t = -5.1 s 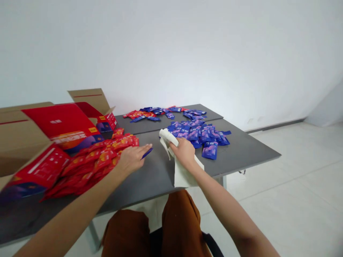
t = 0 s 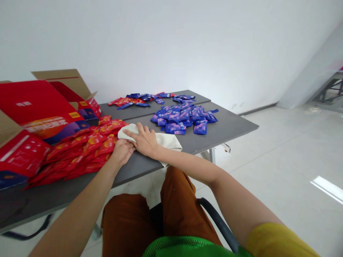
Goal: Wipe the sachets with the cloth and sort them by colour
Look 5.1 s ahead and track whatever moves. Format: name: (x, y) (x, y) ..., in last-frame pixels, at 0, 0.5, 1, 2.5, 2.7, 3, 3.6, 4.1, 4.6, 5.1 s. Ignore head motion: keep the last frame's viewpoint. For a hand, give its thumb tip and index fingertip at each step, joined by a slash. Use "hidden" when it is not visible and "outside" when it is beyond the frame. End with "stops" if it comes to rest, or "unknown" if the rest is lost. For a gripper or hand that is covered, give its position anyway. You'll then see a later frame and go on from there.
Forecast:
white cloth: (160, 141) (174, 142) (165, 146) hidden hidden (169, 141) (173, 147) (168, 144) (169, 139) (169, 142)
blue sachet: hidden (136, 146) (136, 91) hidden hidden hidden hidden hidden hidden hidden
blue sachet: (125, 106) (125, 106) hidden hidden (130, 97) (136, 99) (142, 147) (144, 149) (141, 140) (140, 143)
left hand: (139, 141)/(137, 140) (133, 148)/(132, 143) (131, 95)/(132, 86) unknown
right hand: (130, 139)/(125, 130) (144, 132)/(150, 134) (135, 146)/(138, 139) unknown

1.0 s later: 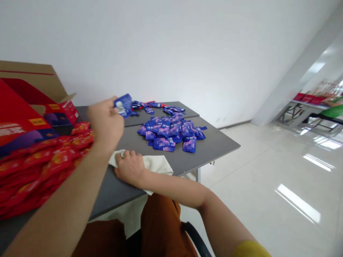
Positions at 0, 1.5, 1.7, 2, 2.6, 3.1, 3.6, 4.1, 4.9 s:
white cloth: (151, 165) hidden hidden (156, 161) (160, 167) (155, 164) (156, 158) (156, 162) (165, 173)
blue sachet: hidden hidden (116, 104) (122, 111) (123, 167) (126, 169) (123, 160) (121, 163) (138, 175)

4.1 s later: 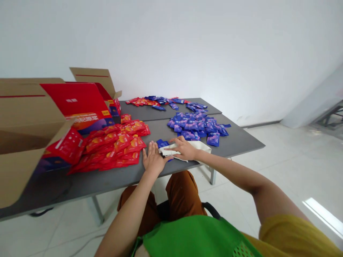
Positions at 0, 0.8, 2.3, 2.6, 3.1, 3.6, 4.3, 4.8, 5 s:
white cloth: (188, 149) (195, 158) (182, 153) (188, 149) (188, 156) (189, 158) (163, 154) (176, 153) (181, 154)
blue sachet: (163, 146) (177, 155) (163, 143) (162, 153) (178, 111) (191, 120) hidden hidden hidden
left hand: (169, 153)/(156, 142) (180, 158)/(173, 148) (162, 148)/(163, 144) (162, 155)/(161, 152) (175, 118)/(174, 121) (188, 115)/(189, 117) (160, 103)/(163, 103) (156, 106)/(157, 108) (158, 105)/(156, 106)
right hand: (170, 154)/(165, 148) (185, 154)/(182, 148) (161, 150)/(163, 148) (170, 141)/(172, 140) (169, 145)/(168, 145) (168, 149)/(167, 146) (164, 155)/(163, 151) (166, 152)/(165, 146) (167, 148)/(167, 144)

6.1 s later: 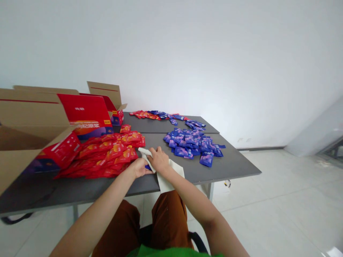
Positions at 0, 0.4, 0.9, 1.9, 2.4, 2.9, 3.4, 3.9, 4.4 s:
white cloth: (166, 171) (171, 170) (171, 174) (175, 173) (179, 167) (173, 174) (174, 173) (174, 176) (176, 176)
blue sachet: (148, 166) (153, 163) (157, 154) (159, 155) (160, 161) (165, 155) stops
left hand: (152, 163)/(154, 159) (152, 163)/(155, 159) (154, 161)/(157, 159) (153, 167)/(154, 165) (169, 168)/(158, 159) (155, 162)/(156, 164) (154, 162)/(155, 164) stops
right hand: (149, 157)/(151, 153) (155, 158)/(158, 157) (153, 162)/(156, 162) (160, 162)/(160, 163) (172, 156)/(172, 155) (159, 159)/(162, 161) (158, 160)/(161, 159) (159, 164)/(160, 162) (158, 165)/(160, 161)

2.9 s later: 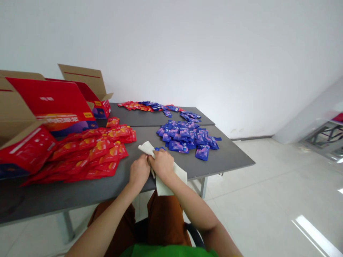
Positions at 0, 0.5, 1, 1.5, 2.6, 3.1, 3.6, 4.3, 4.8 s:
white cloth: (167, 171) (169, 170) (169, 173) (171, 173) (169, 171) (168, 180) (171, 182) (153, 163) (153, 162)
blue sachet: (159, 151) (157, 149) (156, 151) (156, 152) (141, 147) (186, 110) (194, 135) hidden hidden
left hand: (147, 159)/(149, 161) (146, 159)/(147, 161) (146, 160)/(147, 161) (146, 162)/(147, 162) (133, 153)/(132, 155) (181, 118)/(179, 117) (192, 140)/(190, 141) (152, 115)/(150, 116) (151, 111)/(146, 107)
right hand: (151, 156)/(155, 157) (151, 157)/(154, 155) (152, 161)/(153, 159) (151, 162)/(153, 158) (151, 157)/(153, 155) (143, 165)/(147, 160) (139, 170)/(145, 160) (151, 171)/(155, 160) unknown

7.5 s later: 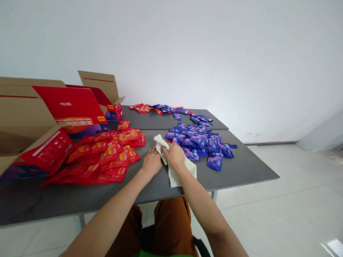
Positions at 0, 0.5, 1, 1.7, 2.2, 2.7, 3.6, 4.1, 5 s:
red sachet: (156, 153) (159, 152) (158, 151) (163, 151) (156, 155) (155, 155) (154, 156) (155, 159) (116, 121)
left hand: (158, 157)/(161, 150) (153, 154)/(154, 158) (156, 156)/(155, 159) (164, 155)/(160, 148) (155, 147)/(158, 149) (153, 148)/(159, 149) (153, 149)/(159, 148) (156, 153)/(159, 151) (115, 130)/(112, 122)
right hand: (164, 146)/(166, 146) (165, 146)/(167, 146) (164, 150)/(166, 148) (172, 143)/(172, 141) (164, 147)/(165, 143) (164, 148)/(165, 146) (161, 149)/(161, 144) (161, 150)/(160, 143) (167, 147)/(167, 145)

